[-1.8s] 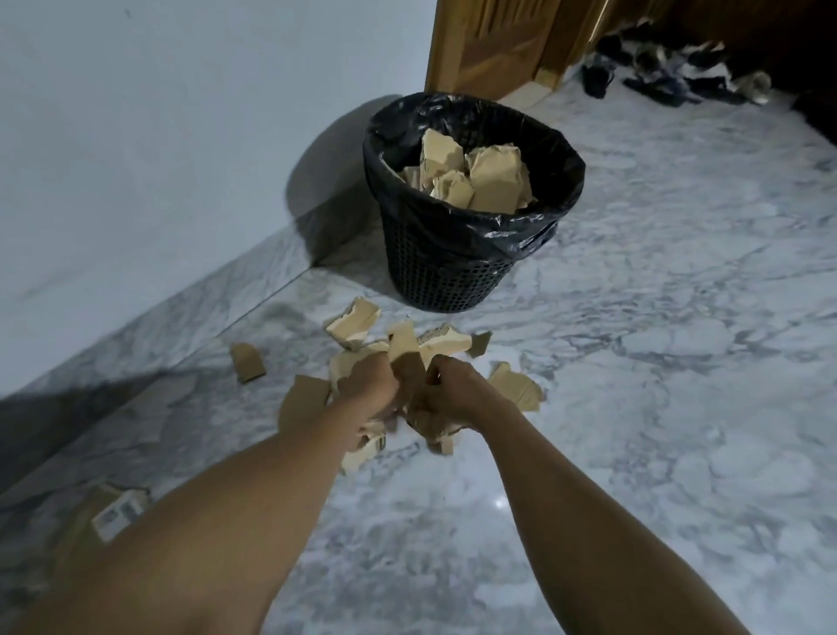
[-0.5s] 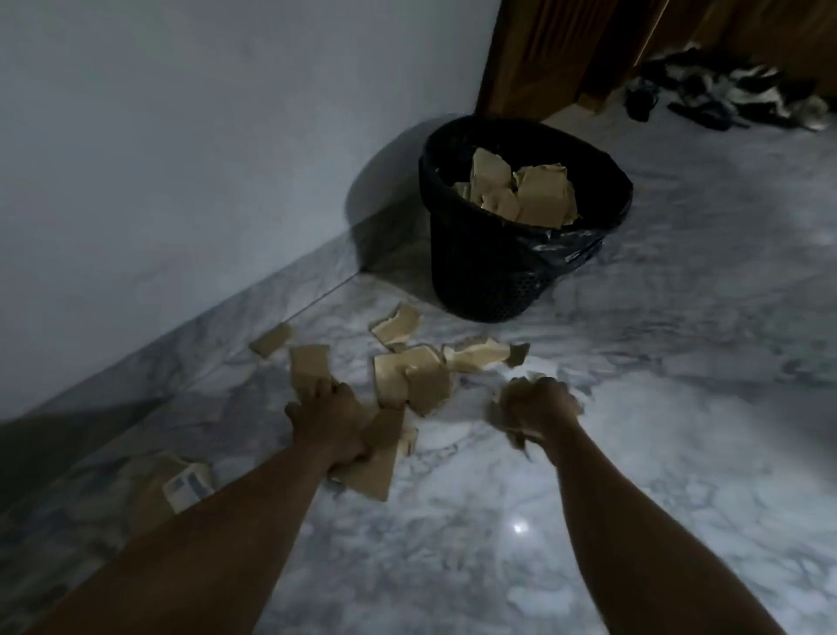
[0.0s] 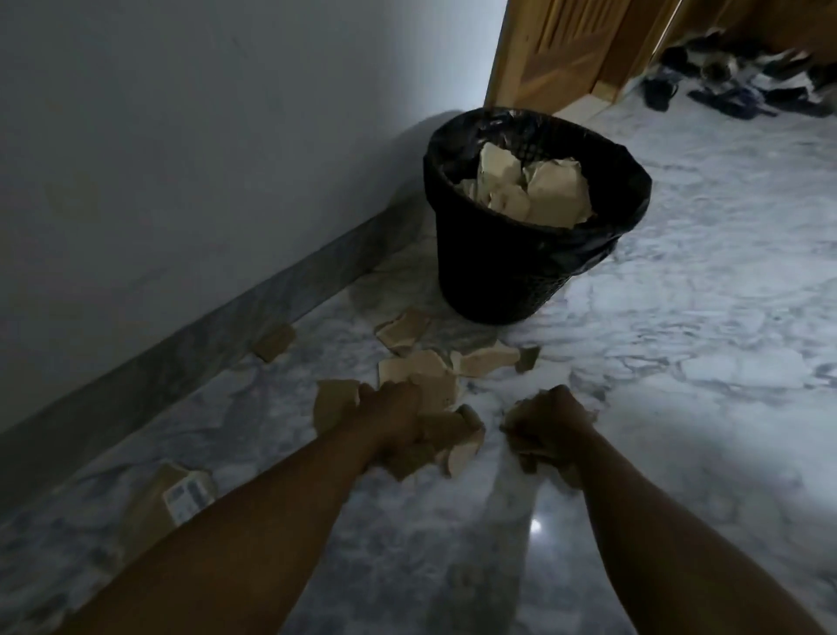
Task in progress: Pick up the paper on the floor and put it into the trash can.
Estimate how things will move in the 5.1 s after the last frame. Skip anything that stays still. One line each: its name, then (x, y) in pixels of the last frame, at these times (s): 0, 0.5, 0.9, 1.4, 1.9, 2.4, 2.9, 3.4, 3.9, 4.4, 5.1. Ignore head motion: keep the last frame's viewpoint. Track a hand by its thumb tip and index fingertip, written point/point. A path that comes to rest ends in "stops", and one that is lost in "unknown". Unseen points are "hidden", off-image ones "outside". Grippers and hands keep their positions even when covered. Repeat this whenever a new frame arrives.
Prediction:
bunch of torn cardboard pieces: (425, 435) (447, 414) (430, 410) (390, 388) (367, 417) (363, 425) (370, 423) (335, 441) (199, 505) (237, 452) (235, 440)
bunch of torn cardboard pieces: (539, 435) (518, 379) (495, 380) (474, 362) (404, 337) (398, 339) (383, 329) (435, 390) (413, 417) (308, 379) (269, 358)
left hand: (427, 437)/(417, 397) (433, 403)/(448, 367) (421, 417)/(422, 375) (385, 387)/(377, 366) (360, 415)/(336, 366) (373, 417)/(330, 391) (380, 417)/(337, 391) (343, 431)/(308, 399) (211, 490)/(153, 454) (255, 436)/(216, 408) (254, 411)/(197, 393)
right hand: (511, 432)/(536, 419) (500, 370)/(511, 361) (475, 390)/(482, 357) (448, 344)/(461, 348) (392, 335)/(416, 325) (378, 327)/(394, 327) (376, 320)/(406, 300) (411, 381)/(430, 375) (395, 406)/(402, 388) (286, 351)/(305, 358) (256, 322)/(281, 335)

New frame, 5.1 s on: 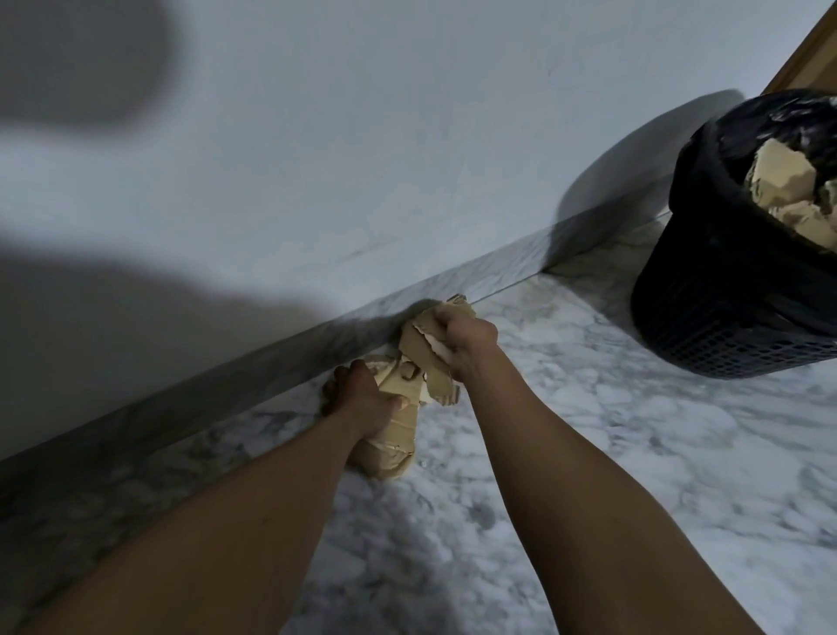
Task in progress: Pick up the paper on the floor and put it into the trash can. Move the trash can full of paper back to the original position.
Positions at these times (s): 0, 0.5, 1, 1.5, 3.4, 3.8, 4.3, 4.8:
black trash can with liner: (752, 242) (752, 242) (752, 242) (752, 242) (832, 262) outside hidden hidden
bunch of torn cardboard pieces: (386, 419) (404, 406) (764, 133) outside hidden hidden hidden hidden
bunch of torn cardboard pieces: (434, 347) (503, 350) outside outside hidden hidden hidden hidden
left hand: (409, 397)/(359, 361) (416, 387)/(387, 350) (813, 40)/(779, 26) outside (695, 225)/(707, 234) outside unknown
right hand: (432, 308)/(449, 325) (501, 316)/(525, 309) outside outside outside unknown

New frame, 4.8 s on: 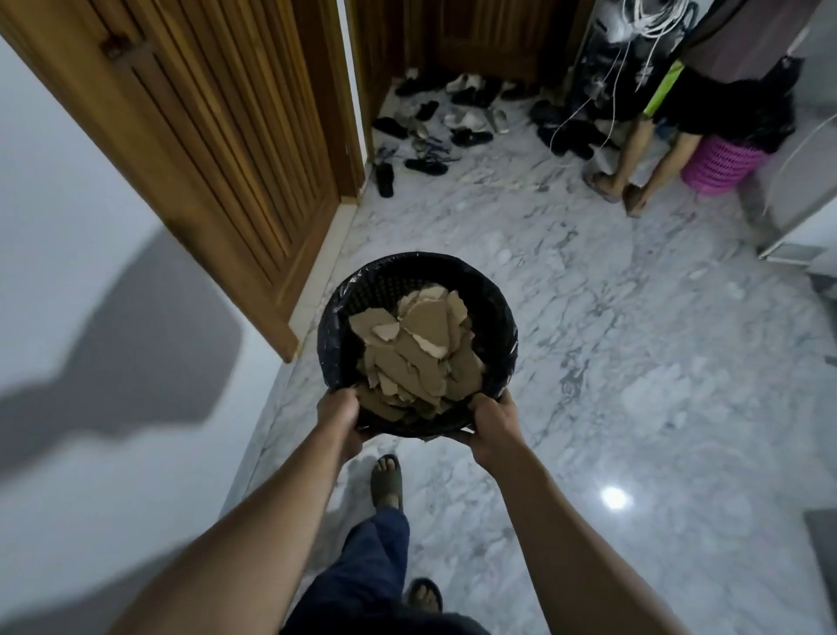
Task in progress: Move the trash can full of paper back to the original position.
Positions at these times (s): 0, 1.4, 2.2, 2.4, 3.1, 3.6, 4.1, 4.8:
black trash can with liner: (417, 344) (743, 131) outside outside outside (780, 151) (753, 186) (770, 186)
left hand: (362, 392)/(363, 388) (683, 120)/(683, 103) (801, 76)/(802, 68) (814, 66)/(817, 59) (815, 70)/(829, 65) (752, 137)/(767, 138) (719, 171)/(745, 170) (733, 174)/(761, 166)
right hand: (470, 407)/(471, 378) (788, 147)/(830, 116) outside outside outside (771, 159)/(798, 170) (740, 191)/(759, 209) (756, 199)/(779, 212)

